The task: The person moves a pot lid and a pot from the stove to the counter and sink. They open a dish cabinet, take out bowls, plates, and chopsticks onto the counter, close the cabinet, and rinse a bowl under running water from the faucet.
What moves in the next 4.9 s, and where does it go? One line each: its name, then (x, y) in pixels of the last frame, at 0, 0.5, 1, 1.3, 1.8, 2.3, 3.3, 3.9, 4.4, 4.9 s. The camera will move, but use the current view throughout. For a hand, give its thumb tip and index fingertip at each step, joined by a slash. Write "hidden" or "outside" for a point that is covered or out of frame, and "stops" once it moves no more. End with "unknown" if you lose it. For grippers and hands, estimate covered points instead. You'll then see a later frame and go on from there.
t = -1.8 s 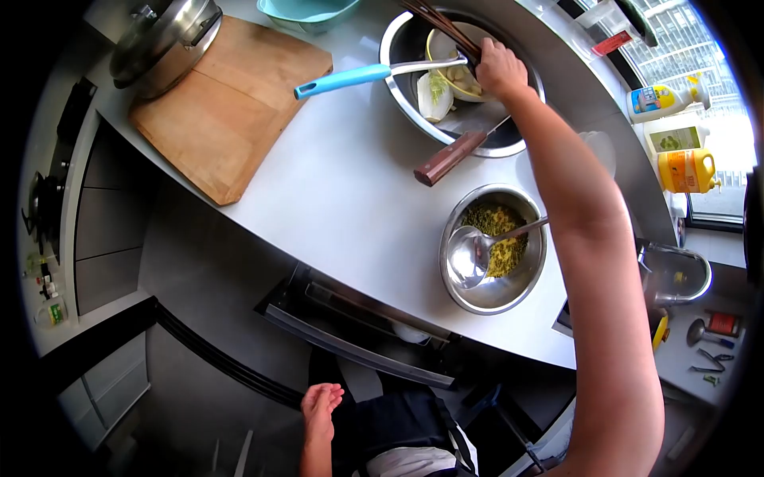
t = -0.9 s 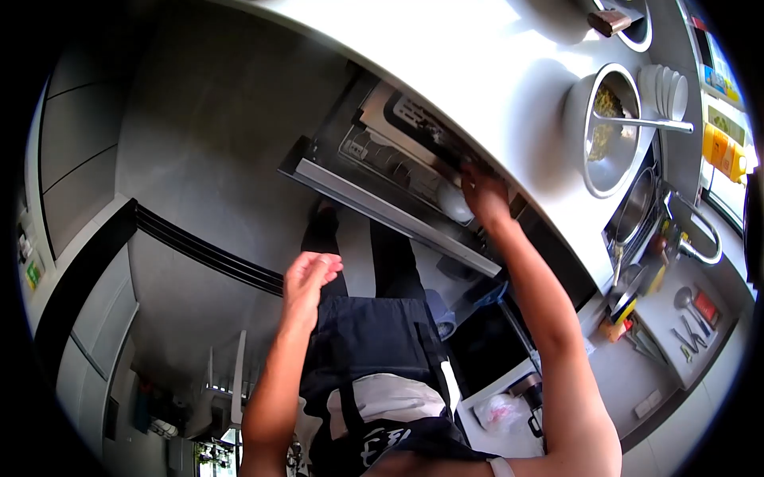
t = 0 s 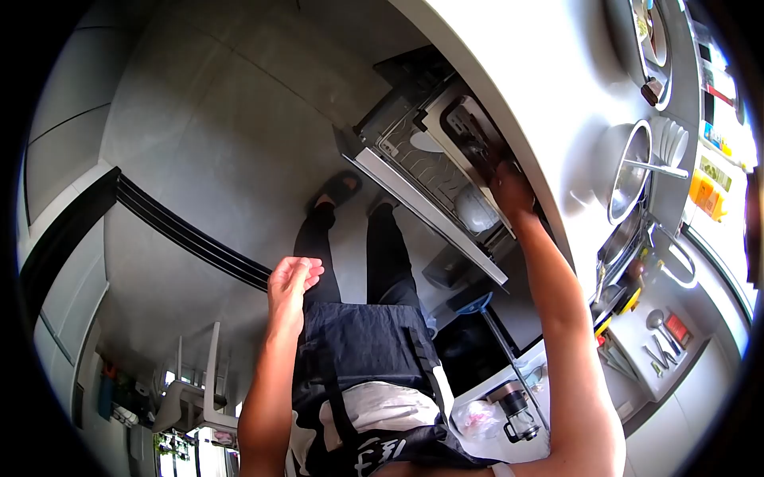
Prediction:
small metal spoon: hidden hidden hidden (511, 196) (568, 216) (684, 107) (669, 65) (661, 52) hidden hidden
left hand: (305, 256)/(310, 259) (337, 247)/(341, 249) (448, 242)/(442, 232) (454, 236)/(448, 229) (440, 218)/(432, 226) (437, 219)/(424, 227) (435, 219)/(422, 228) (441, 221)/(425, 232) (445, 222)/(428, 231) (445, 226)/(427, 226)
right hand: (496, 168)/(501, 165) (495, 178)/(496, 168) (506, 191)/(511, 182) (517, 207)/(517, 201) (580, 250)/(584, 245) (690, 127)/(682, 120) (680, 95)/(675, 90) (667, 67)/(662, 61) (544, 265)/(536, 259) (480, 205)/(482, 187)

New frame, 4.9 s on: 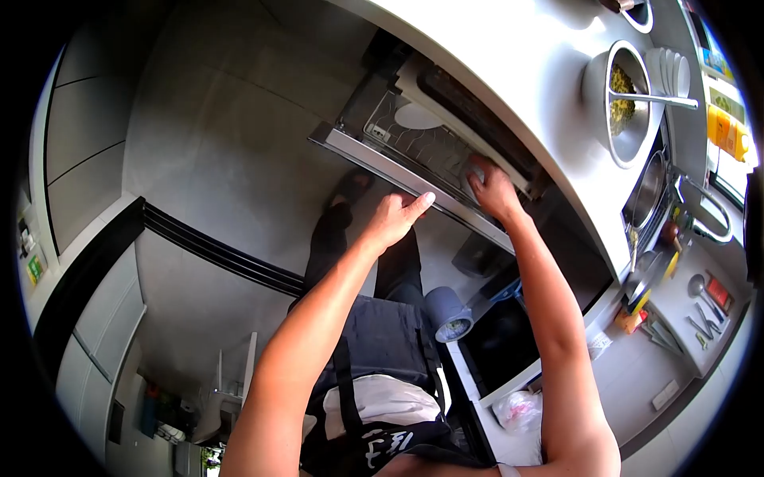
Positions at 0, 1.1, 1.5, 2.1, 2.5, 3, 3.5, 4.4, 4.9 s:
dish cabinet drawer with cutlery tray: (418, 173) (463, 184) (495, 155) (496, 129) (484, 114) hidden hidden hidden hidden
dish cabinet drawer with plate rack: hidden hidden hidden hidden (497, 146) (462, 116) (455, 110) (432, 141) (426, 153)
left hand: (431, 196)/(420, 202) (445, 175)/(441, 187) (465, 161)/(466, 160) (488, 118)/(495, 111) (489, 112)/(494, 101) (444, 127)/(459, 113) (449, 127)/(459, 110) (422, 170)/(435, 154) (419, 185)/(432, 169)
right hand: (472, 171)/(474, 154) (501, 280)/(500, 273) (473, 306)/(472, 299) (429, 279)/(425, 271) (422, 272)/(418, 265) (411, 253)/(408, 248) (404, 237)/(401, 234) (476, 182)/(461, 185) (466, 193)/(457, 201)

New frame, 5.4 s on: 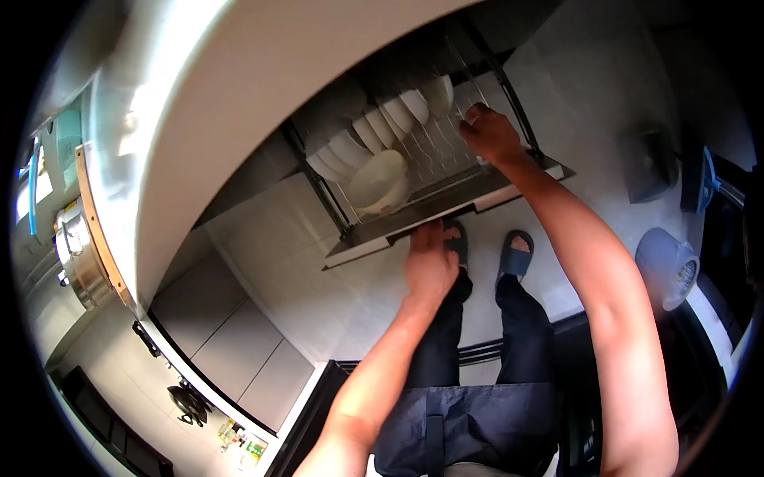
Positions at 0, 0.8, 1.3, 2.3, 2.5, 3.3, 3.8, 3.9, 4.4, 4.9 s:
dish cabinet drawer with plate rack: (424, 193) (439, 205) stops
white plate: (442, 94) (439, 93) (493, 120) (623, 232) (635, 305) hidden hidden hidden hidden hidden
white plate with blue pattern: (414, 106) (414, 106) (420, 107) (428, 155) (444, 234) hidden hidden hidden hidden hidden
left hand: (446, 249)/(440, 217) (445, 255)/(440, 228) (425, 124)/(421, 120) (425, 152)/(418, 141) (442, 267)/(434, 245) unknown
right hand: (465, 121)/(472, 117) (448, 98)/(459, 95) (508, 129)/(511, 123) (613, 271)/(604, 267) (617, 337)/(608, 333) unknown

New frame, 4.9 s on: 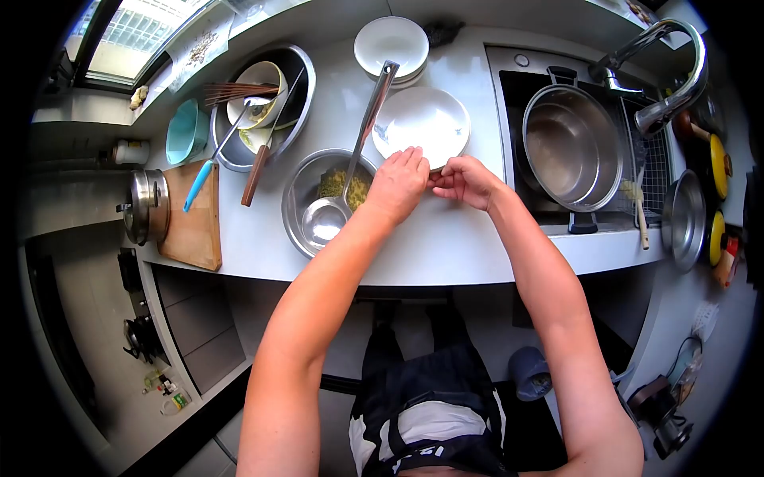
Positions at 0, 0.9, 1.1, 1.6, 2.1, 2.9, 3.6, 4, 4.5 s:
dish cabinet drawer with plate rack: (385, 274) (385, 274) (385, 274) (370, 294) (361, 280) hidden hidden hidden hidden
left hand: (416, 171)/(421, 159) (390, 325)/(393, 320) (370, 311)/(374, 312) (361, 292)/(366, 286) (355, 275)/(357, 271) (366, 249)/(372, 246) (378, 254)/(382, 252) (379, 321)/(387, 319) (306, 84)/(317, 78)
right hand: (444, 166)/(431, 168) (467, 179)/(463, 188) (473, 225)/(469, 216) (465, 228)/(458, 218) (465, 229)/(460, 217) (461, 231)/(457, 218) (459, 231)/(453, 218) (462, 230)/(460, 218) (497, 255)/(491, 250)

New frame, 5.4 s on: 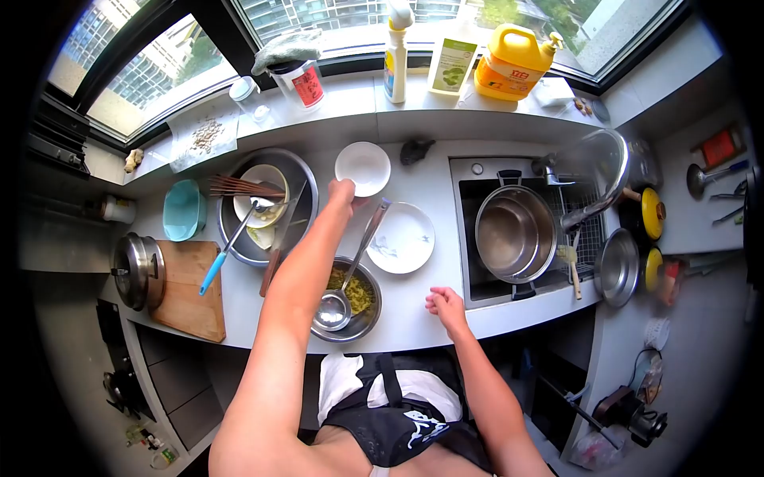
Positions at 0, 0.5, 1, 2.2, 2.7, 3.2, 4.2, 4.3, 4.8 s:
white plate with blue pattern: (400, 237) (397, 231) (389, 210) stops
stack of white bowls: (362, 172) (347, 164) stops
small white bowl: (362, 168) (347, 160) (345, 161) (345, 162) (346, 157) (379, 235) (541, 239) stops
chrome faucet handle: (557, 180) (557, 180) (557, 180) (557, 180) (557, 180) (557, 180) (572, 188) stops
left hand: (353, 182)/(355, 175) (341, 177)/(342, 170) (339, 173)/(340, 170) (330, 200)/(326, 200) (328, 162)/(331, 175) (354, 249)/(354, 230) (523, 233)/(516, 235) stops
right hand: (435, 292)/(431, 287) (419, 255)/(416, 250) (410, 237)/(407, 232) (443, 325)/(437, 321) (463, 355)/(459, 351) (516, 332)/(511, 328) (565, 197)/(560, 187) (564, 199)/(561, 189) (566, 205)/(564, 190)

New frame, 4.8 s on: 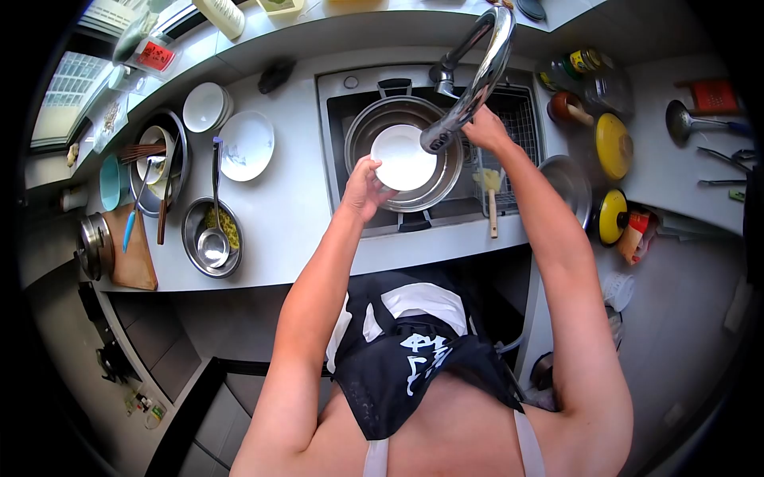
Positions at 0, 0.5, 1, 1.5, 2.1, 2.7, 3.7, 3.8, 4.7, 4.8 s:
small white bowl: (403, 157) (411, 158) (410, 159) (410, 160) (411, 165) (410, 166) (390, 157) (388, 158) (410, 167) (411, 167)
left hand: (379, 159)/(380, 151) (387, 162)/(389, 151) (385, 164)/(390, 153) (385, 165)/(389, 154) (387, 169)/(390, 157) (386, 170)/(388, 162) (394, 173)/(377, 148) (393, 176)/(376, 150) (387, 173)/(390, 162) (387, 173)/(391, 163)
right hand: (463, 118)/(465, 99) (463, 228)/(464, 214) (461, 268)/(456, 260) (460, 281)/(456, 276) stops

